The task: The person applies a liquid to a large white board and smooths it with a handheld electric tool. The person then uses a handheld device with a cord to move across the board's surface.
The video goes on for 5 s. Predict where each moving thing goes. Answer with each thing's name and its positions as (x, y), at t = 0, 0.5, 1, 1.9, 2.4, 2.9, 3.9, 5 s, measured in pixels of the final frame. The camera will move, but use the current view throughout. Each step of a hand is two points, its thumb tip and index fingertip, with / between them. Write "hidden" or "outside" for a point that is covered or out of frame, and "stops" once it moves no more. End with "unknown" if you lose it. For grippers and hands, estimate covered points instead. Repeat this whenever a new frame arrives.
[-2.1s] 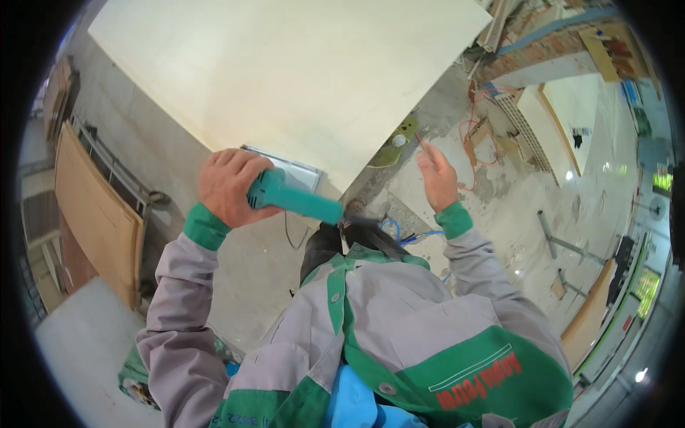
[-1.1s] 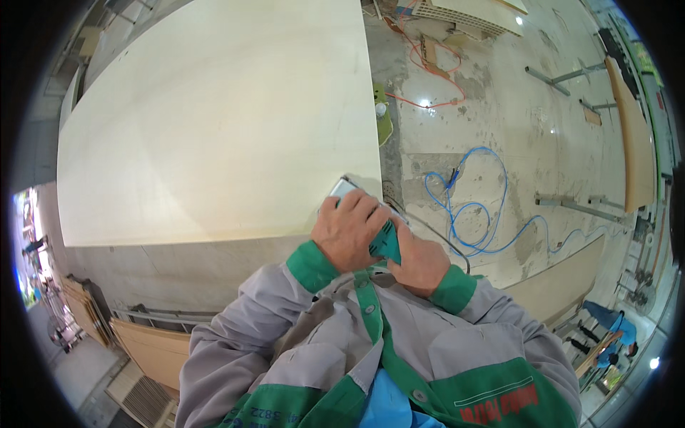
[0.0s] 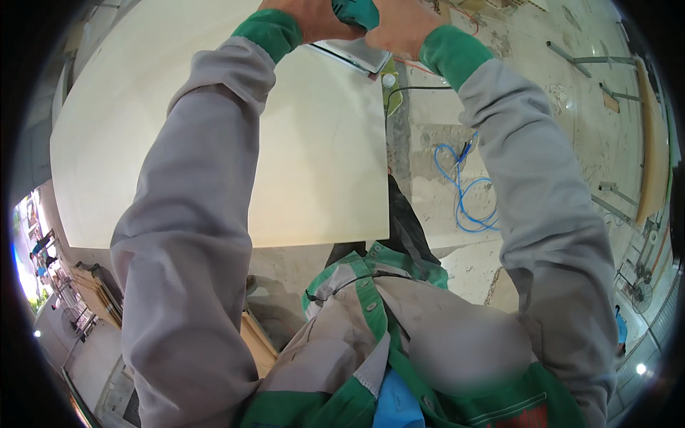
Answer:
teal electric sander: (353, 27) (300, 149) (337, 101) (365, 174) (245, 259) (270, 150) (186, 191) outside
left hand: (353, 23)/outside (298, 157)/(294, 121) (335, 107)/(340, 68) (350, 178)/(345, 144) (245, 264)/(225, 243) (271, 165)/(243, 136) (186, 196)/(172, 166) (201, 159)/(181, 126)
right hand: (371, 26)/(372, 21) (323, 175)/(325, 142) (358, 126)/(364, 93) (367, 197)/(356, 146) (263, 267)/(245, 234) (288, 172)/(271, 145) (197, 212)/(190, 157) outside

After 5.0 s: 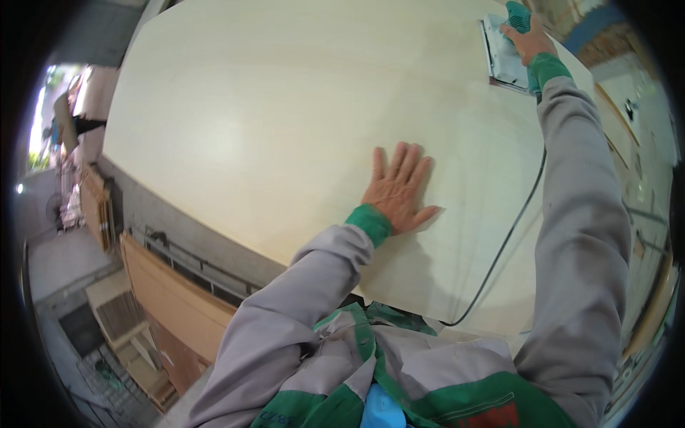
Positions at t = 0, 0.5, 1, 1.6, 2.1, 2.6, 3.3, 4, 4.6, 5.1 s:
teal electric sander: (511, 45) (502, 106) (496, 291) (414, 329) (447, 322) (541, 346) (463, 301) (345, 238) (307, 167) hidden
left hand: (436, 210)/(424, 157) (379, 185)/(348, 143) (296, 237)/(269, 212) (294, 241)/(272, 210) (343, 272)/(329, 233) (459, 250)/(453, 200) (332, 222)/(292, 193) (340, 317)/(315, 311) (338, 311)/(315, 307) (330, 310)/(326, 308)
right hand: (502, 27)/(531, 14) (493, 95)/(529, 69) (501, 292)/(539, 278) (418, 338)/(460, 318) (442, 329)/(491, 315) (542, 350)/(549, 348) (467, 310)/(477, 289) (353, 239)/(361, 230) (359, 245)/(367, 231) (451, 350)/(453, 352)

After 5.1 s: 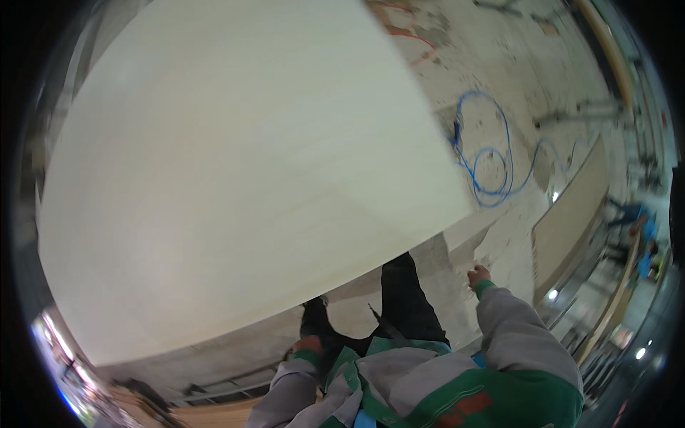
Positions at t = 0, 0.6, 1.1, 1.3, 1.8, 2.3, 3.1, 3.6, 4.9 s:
small white plastic bottle: hidden (366, 83) (366, 83) (366, 83) (372, 90) outside hidden hidden hidden
left hand: (319, 343)/(316, 343) (462, 205)/(452, 208) (476, 185)/(472, 191) (464, 182)/(460, 189) (446, 210)/(456, 223) (403, 24)/(404, 41) (391, 14)/(396, 30) (399, 27)/(405, 43) (405, 39)/(410, 54)
right hand: (467, 272)/(473, 270) (454, 320)/(453, 315) (474, 177)/(479, 175) (405, 117)/(409, 107) (373, 106)/(375, 98) outside unknown

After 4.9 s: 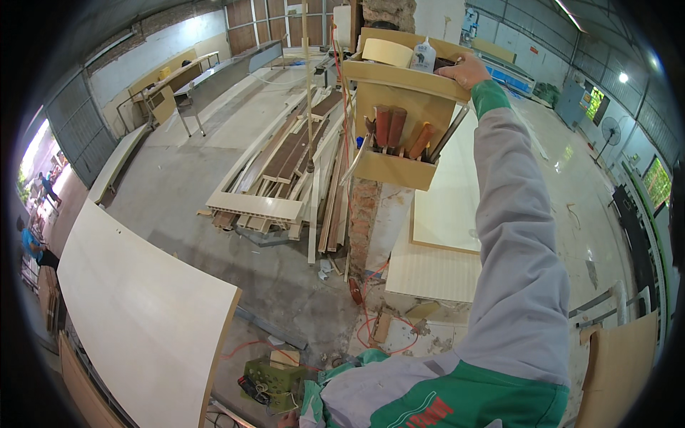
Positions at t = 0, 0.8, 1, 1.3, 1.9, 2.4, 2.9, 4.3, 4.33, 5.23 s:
small dark cup: (444, 65) (498, 160) (469, 264) (458, 323) (471, 293) (468, 280) stops
black and red battery pack: (248, 385) (248, 385) (248, 385) (248, 385) (248, 385) (248, 385) (248, 385) (248, 385) (248, 385) (265, 398)
tape-wrapped rotary tool with cord: (262, 393) (262, 393) (262, 393) (262, 393) (262, 393) (262, 393) (262, 393) (267, 391) (267, 391) (294, 376)
left hand: (297, 401)/(297, 409) (295, 401)/(295, 406) (303, 410)/(303, 413) (320, 426)/(314, 424) (368, 418)/(361, 424) (390, 409)/(383, 418) (408, 405)/(401, 412) (273, 392)/(267, 397) (273, 393)/(267, 397) (274, 395)/(262, 402)
right hand: (438, 72)/(456, 61) (494, 180)/(513, 137) (464, 278)/(484, 245) (452, 333)/(465, 313) (465, 296)/(476, 292) (461, 306)/(469, 303) (448, 333)/(446, 339) (299, 393)/(298, 390) (295, 393)/(291, 388) (299, 382)/(294, 372)

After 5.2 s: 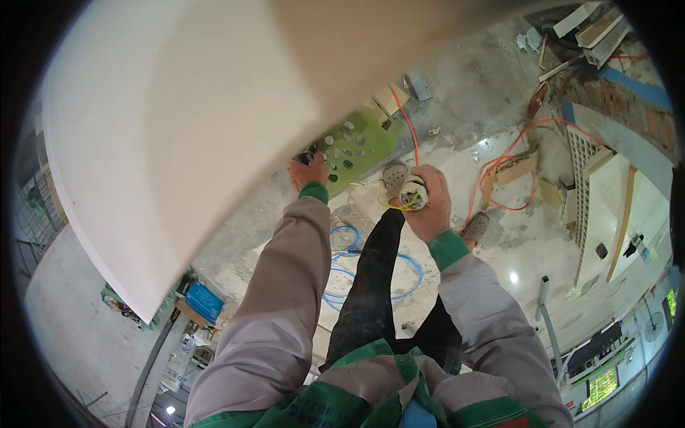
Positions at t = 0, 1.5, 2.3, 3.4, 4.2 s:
black and red battery pack: (306, 157) (150, 353) (100, 233) (93, 224) (74, 149)
tape-wrapped rotary tool with cord: (413, 193) outside outside outside outside
left hand: (323, 153)/(294, 153) (161, 362)/(154, 339) (123, 257)/(97, 225) (109, 243)/(84, 209) (74, 167)/(64, 132)

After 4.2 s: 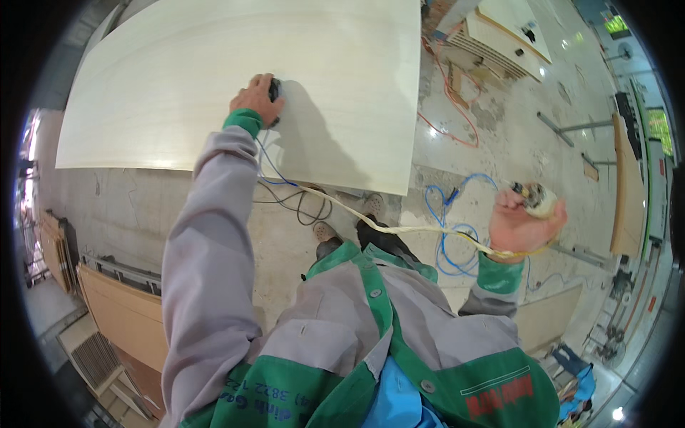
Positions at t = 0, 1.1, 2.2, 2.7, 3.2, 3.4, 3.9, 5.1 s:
black and red battery pack: (272, 94) (287, 95) (269, 102) (249, 93) (260, 79) (258, 78) (250, 81) (244, 86)
tape-wrapped rotary tool with cord: (537, 199) (497, 151) (476, 210) (429, 216) (422, 200) (402, 206) (399, 195) (403, 158)
left hand: (279, 98)/(269, 76) (290, 116)/(284, 88) (276, 128)/(256, 109) (257, 111)/(234, 90) (269, 98)/(242, 85) (270, 94)/(240, 76) (262, 96)/(236, 79) (256, 98)/(228, 84)
right hand: (567, 202)/(537, 182) (497, 149)/(508, 137) (460, 190)/(487, 189) (419, 196)/(425, 195) (404, 186)/(411, 187) (386, 192)/(394, 194) (382, 180)/(386, 182) (382, 146)/(386, 149)

